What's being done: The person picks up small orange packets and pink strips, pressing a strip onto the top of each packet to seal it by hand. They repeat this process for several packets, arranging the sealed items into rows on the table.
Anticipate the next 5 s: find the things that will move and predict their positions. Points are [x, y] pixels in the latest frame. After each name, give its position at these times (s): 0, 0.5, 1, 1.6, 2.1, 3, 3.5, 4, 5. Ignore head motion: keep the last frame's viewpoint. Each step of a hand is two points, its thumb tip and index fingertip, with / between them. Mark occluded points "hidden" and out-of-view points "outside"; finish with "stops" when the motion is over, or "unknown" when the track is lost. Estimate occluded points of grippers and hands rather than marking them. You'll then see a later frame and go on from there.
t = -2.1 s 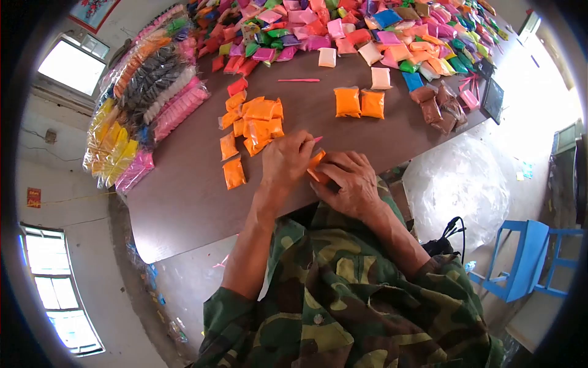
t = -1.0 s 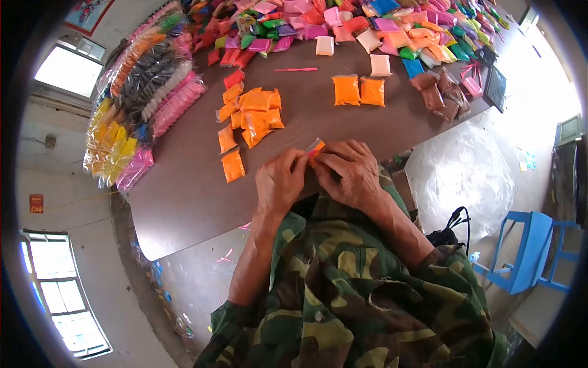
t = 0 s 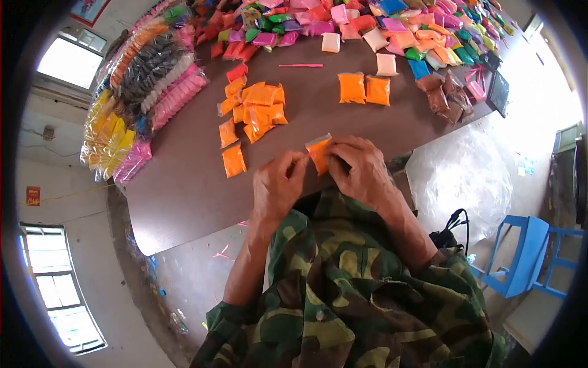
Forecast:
pink plastic strip tool: [306, 155] [311, 161] [291, 156] [292, 160] [294, 162] [291, 152] [289, 146] [290, 146] [278, 156]
orange clay packet: [320, 154] [319, 152] [313, 157] [312, 153] [310, 153] [306, 147] [303, 151] [307, 151] [307, 159]
left hand: [304, 160]/[300, 160] [303, 163]/[299, 162] [291, 162]/[287, 163] [298, 169]/[295, 167] [293, 166]/[290, 168] [297, 151]/[295, 152] [290, 149]/[288, 155] [285, 151]/[284, 153] [276, 162]/[273, 159]
right hand: [333, 160]/[333, 153] [330, 155]/[331, 151] [328, 155]/[329, 149] [323, 154]/[330, 152] [323, 156]/[331, 153] [310, 158]/[313, 150] [314, 157]/[315, 150] [316, 158]/[317, 152] [303, 189]/[304, 144]

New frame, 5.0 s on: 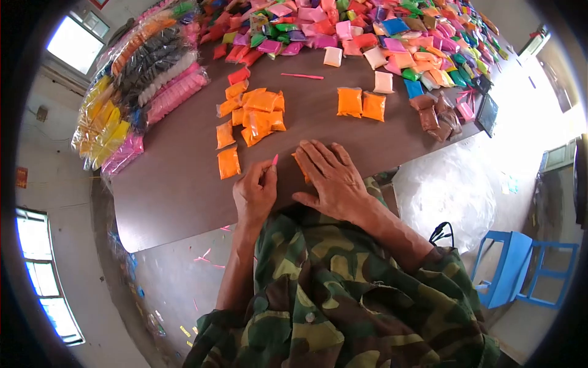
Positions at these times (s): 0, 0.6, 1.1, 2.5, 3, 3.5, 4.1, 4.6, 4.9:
orange clay packet: [303, 166] [307, 164] [346, 154] [374, 102] stops
orange clay packet: [277, 121] [277, 121] [277, 121] [277, 121] [277, 121] [281, 124] [300, 148] stops
right hand: [297, 195]/[301, 151] [320, 165]/[309, 144] [354, 151]/[353, 133] [374, 103]/[388, 112] [311, 129]/[317, 120] [290, 133]/[288, 114] [302, 176]/[302, 145] [299, 176]/[303, 147] [300, 176]/[301, 149]

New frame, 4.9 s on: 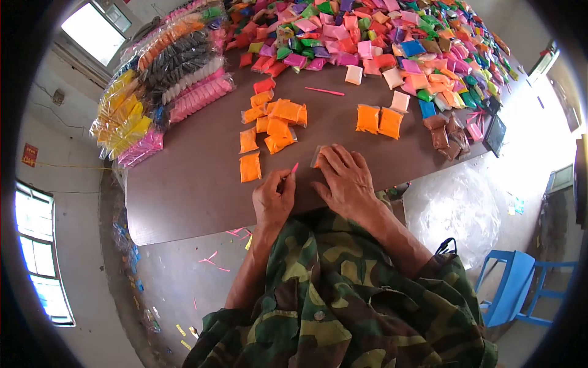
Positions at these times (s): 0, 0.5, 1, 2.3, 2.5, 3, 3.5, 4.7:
pink plastic strip tool: [295, 168] [294, 169] [317, 162] [324, 149] [325, 147] [323, 144] [320, 141] [318, 164]
left hand: [292, 174]/[287, 174] [292, 174]/[287, 173] [313, 168]/[309, 165] [321, 149]/[316, 152] [321, 149]/[315, 153] [323, 149]/[316, 153] [318, 143]/[313, 144] [311, 163]/[309, 165]
right hand: [318, 185]/[321, 160] [333, 183]/[334, 158] [338, 177]/[338, 161] [330, 174]/[330, 161] stops

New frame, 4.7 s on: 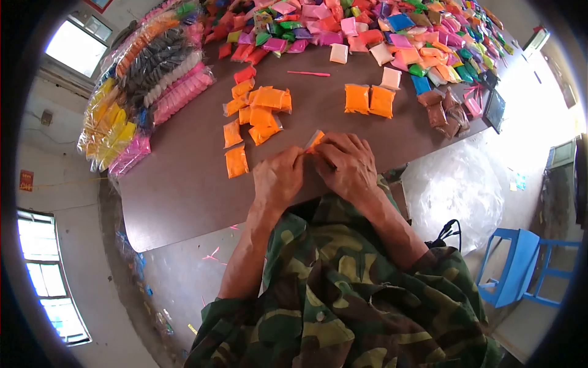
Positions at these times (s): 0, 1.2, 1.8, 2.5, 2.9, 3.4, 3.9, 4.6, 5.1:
pink plastic strip tool: [306, 152] [302, 156] [307, 142] [302, 139] [300, 144] [296, 151] [293, 158] [278, 159] [278, 159]
orange clay packet: [316, 143] [318, 147] [320, 150] [319, 150] [317, 154] [315, 151] [314, 156] [320, 151] [321, 120]
left hand: [299, 152]/[297, 154] [299, 163]/[295, 161] [304, 147]/[301, 147] [299, 144]/[296, 144] [303, 162]/[300, 163] [302, 165]/[299, 169] [294, 165]/[291, 168] [276, 165]/[272, 168] [277, 166]/[272, 169]
right hand: [320, 158]/[321, 149] [325, 175]/[323, 148] [328, 166]/[328, 152] [326, 167]/[326, 154] [326, 163]/[325, 152] [324, 165]/[323, 154] [323, 163]/[323, 152] [322, 169]/[325, 148] [328, 135]/[326, 120]

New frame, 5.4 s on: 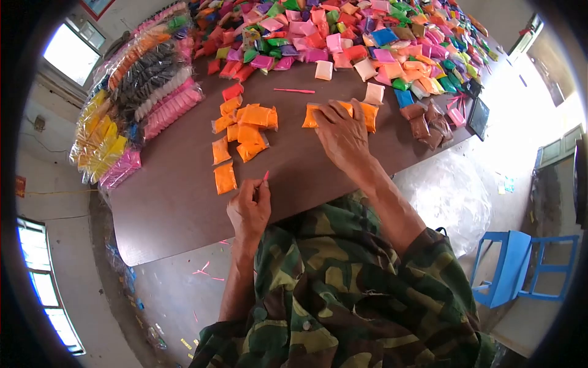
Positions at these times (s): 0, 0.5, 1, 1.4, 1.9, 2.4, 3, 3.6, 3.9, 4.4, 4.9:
pink plastic strip tool: [266, 177] [266, 176] [266, 176] [266, 177] [266, 177] [267, 177] [265, 176] [265, 177] [266, 176] [269, 169] [274, 163]
orange clay packet: [256, 116] [256, 116] [256, 116] [256, 116] [256, 116] [259, 119] [285, 160] stops
left hand: [264, 183]/[260, 186] [265, 182]/[260, 185] [264, 183]/[260, 186] [265, 184]/[259, 187] [264, 183]/[260, 186] [265, 184]/[260, 188] [265, 183]/[260, 187] [264, 183]/[258, 186] [264, 184]/[259, 187] [266, 175]/[262, 172] [274, 156]/[271, 157]
right hand: [320, 127]/[317, 117] [311, 136]/[308, 118] [306, 142]/[310, 118] [306, 140]/[307, 120] [302, 139]/[299, 122] [271, 134]/[265, 118] [290, 193]/[286, 161] [287, 193]/[287, 161] [288, 186]/[284, 162] [289, 182]/[285, 164] [288, 181]/[283, 161]

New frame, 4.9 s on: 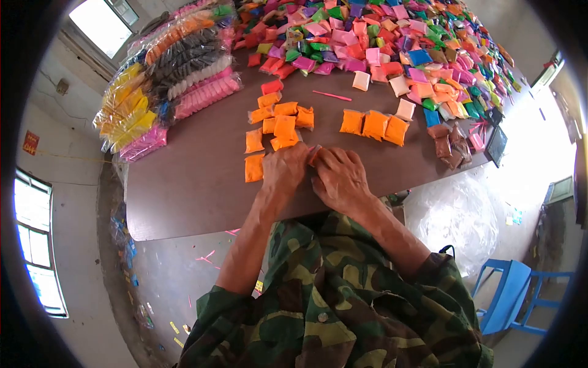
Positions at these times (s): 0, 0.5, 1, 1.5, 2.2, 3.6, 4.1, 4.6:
pink plastic strip tool: [307, 160] [313, 155] [318, 149] [314, 145] [304, 162] [312, 176] [312, 176] [298, 167]
orange clay packet: [315, 156] [316, 158] [318, 156] [318, 164] [321, 165] [325, 166] [323, 169] [319, 171]
left hand: [307, 153]/[304, 154] [315, 144]/[308, 147] [315, 150]/[307, 156] [313, 151]/[306, 154] [303, 168]/[300, 171] [308, 179]/[303, 178] [309, 181]/[304, 184] [299, 174]/[294, 177]
right hand: [317, 179]/[316, 159] [320, 179]/[317, 160] [321, 177]/[317, 161] [322, 181]/[318, 165] [325, 186]/[326, 168] [326, 180]/[328, 173] [331, 180]/[328, 172] [331, 180]/[328, 172]

